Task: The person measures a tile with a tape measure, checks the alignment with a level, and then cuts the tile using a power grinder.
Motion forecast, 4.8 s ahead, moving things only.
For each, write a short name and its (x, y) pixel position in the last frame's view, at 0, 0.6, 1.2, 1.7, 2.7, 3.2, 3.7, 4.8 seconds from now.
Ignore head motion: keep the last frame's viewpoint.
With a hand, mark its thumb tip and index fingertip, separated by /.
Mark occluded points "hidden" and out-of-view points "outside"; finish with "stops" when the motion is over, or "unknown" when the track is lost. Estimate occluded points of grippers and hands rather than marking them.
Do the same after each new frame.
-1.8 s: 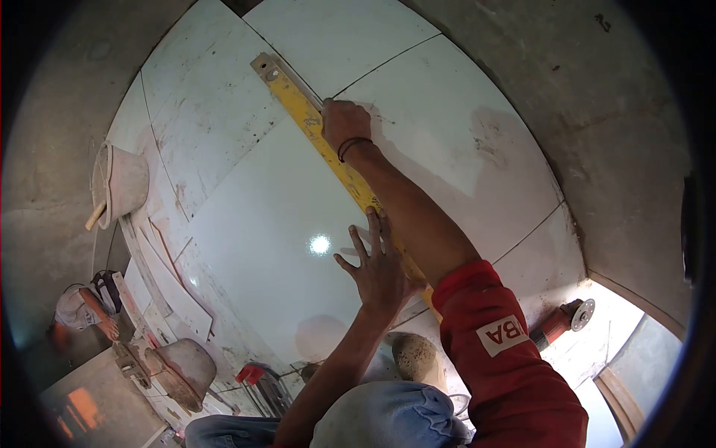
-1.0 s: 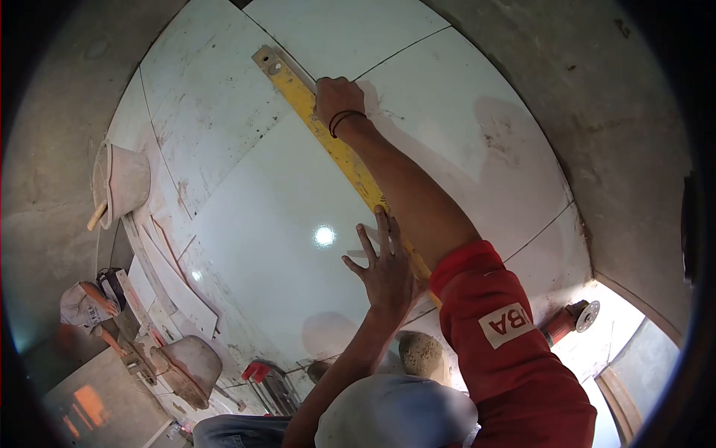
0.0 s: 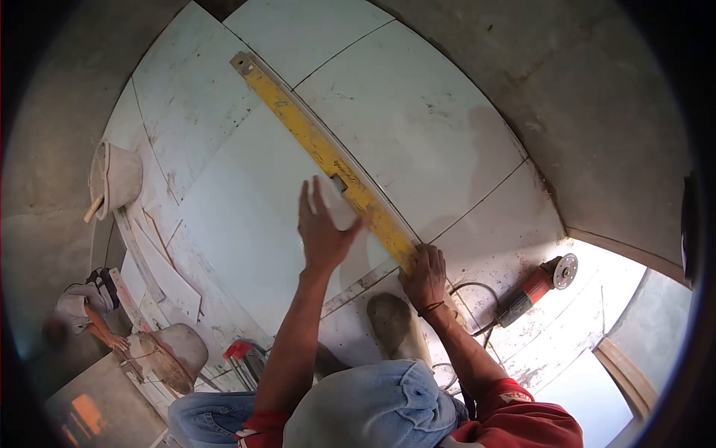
yellow spirit level: (345, 177) (399, 134) (422, 163) (399, 115) (240, 76) stops
large white tile: (274, 213) (274, 213) (274, 213) (274, 213) (277, 214) (316, 176) (318, 172) (251, 202)
thin metal nail: hidden hidden hidden hidden (399, 181) (459, 167) (450, 151) (350, 144)
left hand: (361, 224)/(315, 181) (406, 261)/(413, 233) (396, 254)/(412, 222) (255, 246)/(231, 249) (219, 287)/(233, 299) (241, 239)/(251, 260) (247, 237)/(257, 259) (210, 283)/(225, 296)
right hand: (405, 270)/(417, 249) (438, 246)/(453, 229) (445, 287)/(464, 271) (427, 229)/(446, 214) (367, 201)/(391, 199) (423, 183)/(445, 184) (418, 173)/(443, 166) (324, 171)/(342, 163)

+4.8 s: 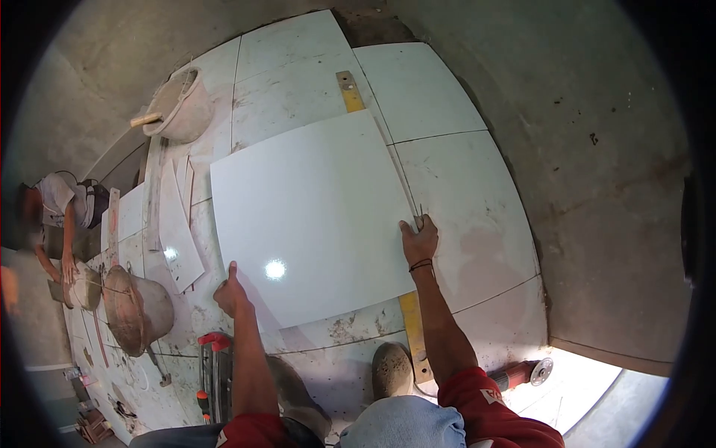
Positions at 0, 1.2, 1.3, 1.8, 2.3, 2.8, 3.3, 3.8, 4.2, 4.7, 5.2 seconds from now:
large white tile: (310, 215) (326, 218) stops
red angle grinder: (516, 374) (516, 374) (516, 374) (516, 374) (517, 376) (508, 386) (501, 373) (499, 402) outside (487, 293) (489, 201)
thin metal nail: (422, 212) (434, 230) (436, 229) (474, 276) (481, 324) stops
left hand: (234, 263)/(240, 284) (252, 265)/(235, 273) (253, 266)/(236, 273) (342, 285)/(318, 246) (386, 315)/(408, 278) (395, 314)/(407, 275) (379, 321)/(408, 276) (415, 343)/(424, 342) (413, 347)/(430, 341) (503, 308)/(498, 284) (410, 189)/(469, 216)
right hand: (401, 222)/(415, 223) (425, 242)/(430, 244) (425, 241)/(430, 244) (475, 282)/(474, 285) (502, 372)/(514, 384) (487, 392)/(500, 384) (481, 384)/(493, 372) (477, 408)/(491, 400) outside (449, 332)/(467, 306) (447, 252)/(457, 222)

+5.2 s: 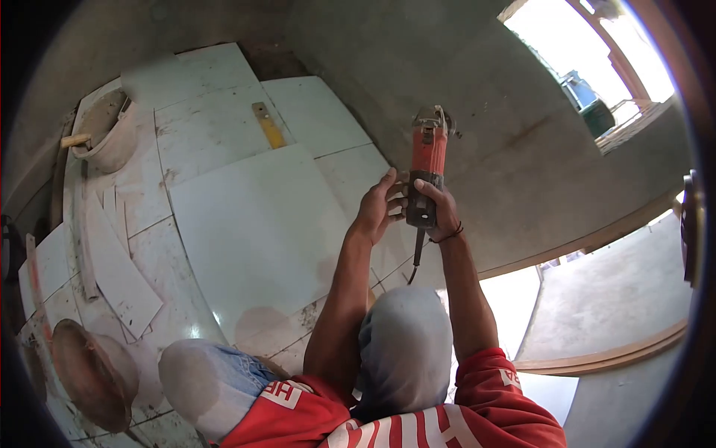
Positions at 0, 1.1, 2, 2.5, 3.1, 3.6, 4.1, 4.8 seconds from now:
large white tile: (260, 233) (260, 233) (260, 233) (260, 233) (264, 229) (261, 234) (243, 234) (243, 234)
red angle grinder: (427, 162) (342, 194) (327, 152) (319, 145) (314, 146) (306, 156) (303, 170) (308, 180)
left hand: (390, 164)/(411, 177) (318, 187)/(337, 196) (334, 165)/(319, 167) (322, 156)/(313, 159) (313, 155)/(306, 155) (304, 163)/(296, 163) (311, 178)/(296, 176) (319, 191)/(287, 185)
right hand: (414, 188)/(408, 180) (331, 228)/(331, 213) (311, 180)/(321, 171) (303, 171)/(315, 164) (330, 182)/(337, 177) (324, 186)/(327, 178) (327, 194)/(330, 184) (298, 218)/(294, 197)

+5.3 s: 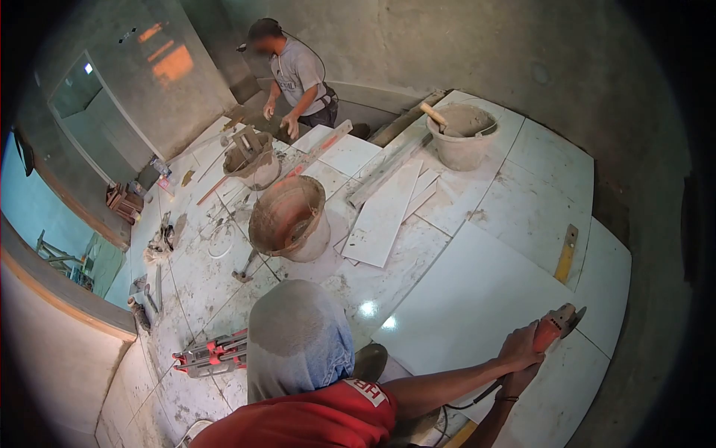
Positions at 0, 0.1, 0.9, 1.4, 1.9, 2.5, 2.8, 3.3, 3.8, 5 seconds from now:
red angle grinder: (546, 334) (545, 336) (545, 358) (538, 357) (530, 341) (523, 341) (521, 339) (520, 338) (516, 339) (514, 342)
right hand: (520, 349)/(533, 342) (520, 351)/(532, 345) (519, 365)/(537, 362) (511, 366)/(532, 362) (507, 354)/(521, 353) (499, 353)/(513, 353) (497, 354)/(514, 354) (496, 354)/(514, 353) (489, 354)/(512, 351) (498, 390)/(524, 379)

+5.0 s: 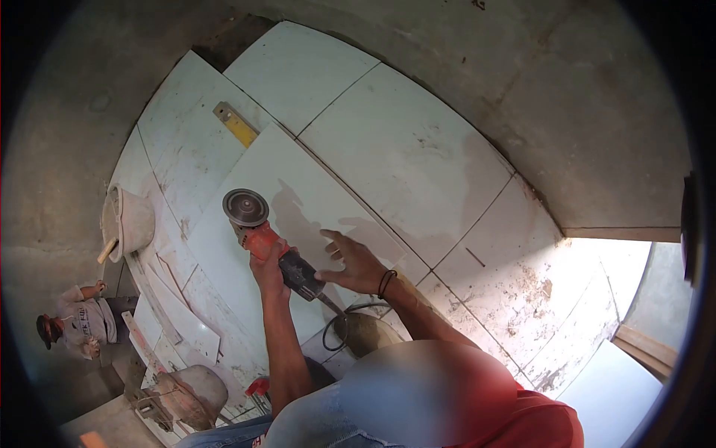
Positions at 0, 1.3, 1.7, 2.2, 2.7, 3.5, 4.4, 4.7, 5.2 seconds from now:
red angle grinder: (268, 246) (354, 237) (267, 222) (283, 222) (276, 233) (279, 239) (274, 246) (276, 247) (286, 241)
left hand: (283, 240)/(274, 236) (376, 237)/(351, 235) (282, 218)/(269, 219) (249, 214)/(291, 207) (248, 239)/(287, 218) (257, 240)/(290, 220) (249, 250)/(283, 234) (250, 251)/(283, 237) (264, 244)/(299, 234)
right hand: (315, 280)/(322, 229) (363, 282)/(378, 235) (298, 264)/(298, 214) (284, 273)/(283, 235) (288, 281)/(294, 226) (286, 287)/(284, 252) (288, 293)/(288, 244) (289, 292)/(292, 248) (301, 282)/(300, 248)

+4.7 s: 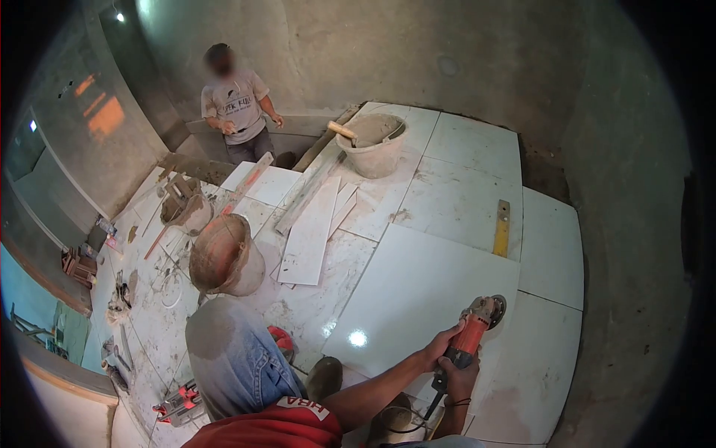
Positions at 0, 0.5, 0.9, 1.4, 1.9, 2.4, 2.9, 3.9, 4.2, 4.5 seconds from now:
red angle grinder: (470, 335) (472, 338) (470, 338) (474, 341) (489, 431) outside outside (382, 312) (327, 308) (319, 329)
left hand: (463, 318)/(479, 336) (466, 323)/(479, 344) (464, 322)/(477, 343) (474, 321)/(483, 340) (468, 339)/(470, 339) (484, 362)/(485, 356) (473, 356)/(470, 358) (362, 292)/(386, 302) (258, 343)/(252, 328) (212, 382)/(206, 350)
right hand: (441, 360)/(466, 343) (446, 363)/(466, 348) (446, 362)/(463, 348) (447, 365)/(469, 346) outside/(496, 436) outside outside (369, 343)/(366, 328) (324, 327)/(330, 320) (320, 356)/(328, 331)

